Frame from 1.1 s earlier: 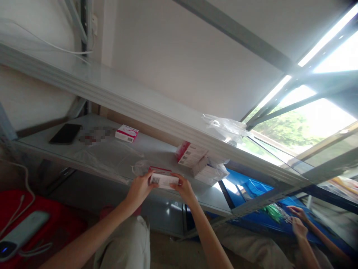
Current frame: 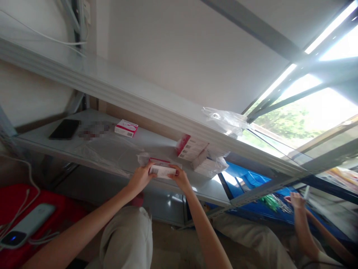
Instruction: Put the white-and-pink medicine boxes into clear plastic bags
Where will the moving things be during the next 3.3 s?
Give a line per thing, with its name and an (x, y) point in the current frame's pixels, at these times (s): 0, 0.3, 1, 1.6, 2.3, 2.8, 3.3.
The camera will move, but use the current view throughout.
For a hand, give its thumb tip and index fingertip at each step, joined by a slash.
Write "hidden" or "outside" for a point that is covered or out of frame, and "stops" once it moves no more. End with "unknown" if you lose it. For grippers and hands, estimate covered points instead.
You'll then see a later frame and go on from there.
white-and-pink medicine box: (163, 170) (163, 172) (163, 171) (161, 162) stops
clear plastic bag: (159, 163) (159, 163) (159, 163) (159, 163) (160, 158) (163, 157) (165, 155)
left hand: (154, 175)/(155, 165) (154, 178)/(155, 168) (154, 175)/(155, 166) (151, 168)/(153, 161) (142, 154)/(144, 158) (142, 138)/(145, 142) (154, 132)/(152, 134)
right hand: (168, 175)/(168, 166) (169, 177)/(169, 168) (167, 176)/(167, 168) (165, 169)/(166, 162) (171, 163)/(174, 164) (187, 156)/(182, 155) (186, 149)/(184, 146)

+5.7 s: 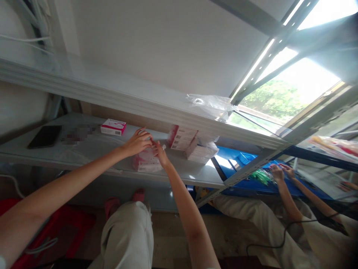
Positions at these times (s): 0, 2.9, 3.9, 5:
white-and-pink medicine box: (149, 161) (149, 161) (164, 158) (179, 152)
clear plastic bag: (149, 157) (149, 161) (164, 158) (179, 152)
left hand: (151, 145)/(152, 147) (131, 157)/(135, 161) (158, 176)/(157, 163) (170, 159)/(173, 155)
right hand: (157, 141)/(149, 141) (166, 161)/(164, 165) (171, 166)/(172, 164) (180, 157)/(181, 156)

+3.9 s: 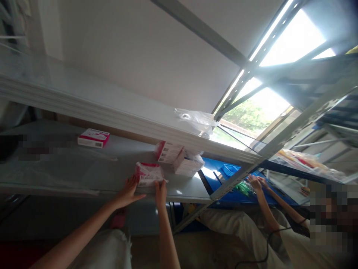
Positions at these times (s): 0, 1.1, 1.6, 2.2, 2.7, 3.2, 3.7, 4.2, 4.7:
white-and-pink medicine box: (150, 175) (166, 168) stops
clear plastic bag: (150, 173) (167, 166) stops
clear plastic bag: (62, 170) (62, 170) (62, 170) (62, 170) (62, 170) (59, 174) (109, 174) (120, 191) (123, 195)
left hand: (143, 194)/(142, 178) (156, 173)/(159, 169) (156, 175)/(160, 169) (150, 186)/(153, 174) (87, 174)/(86, 166) (82, 169)/(87, 170) (115, 168)/(119, 166) (107, 180)/(115, 180) (114, 174)/(114, 178)
right hand: (157, 181)/(159, 178) (167, 172)/(168, 170) (173, 175)/(176, 173) (176, 179)/(188, 180) (169, 185)/(177, 178) (162, 190)/(167, 182) (121, 187)/(119, 173) (142, 179)/(142, 177) (148, 193)/(147, 178)

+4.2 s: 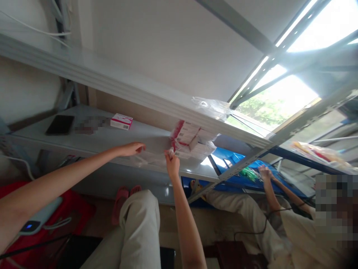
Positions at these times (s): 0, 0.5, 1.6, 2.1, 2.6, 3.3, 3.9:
clear plastic bag: (151, 159) (157, 158) (167, 168) (160, 164) (162, 167) (155, 162) (160, 151)
left hand: (140, 152)/(144, 152) (144, 148)/(145, 150) (144, 173)/(145, 179) (143, 148)/(153, 147) (150, 166)/(158, 159) (137, 159)/(132, 161) (146, 133)/(142, 134)
right hand: (166, 152)/(165, 152) (175, 158)/(175, 148) (179, 157)/(177, 158) (183, 153)/(182, 152) (179, 151)/(180, 147) (177, 152)/(177, 147) (181, 145)/(182, 143)

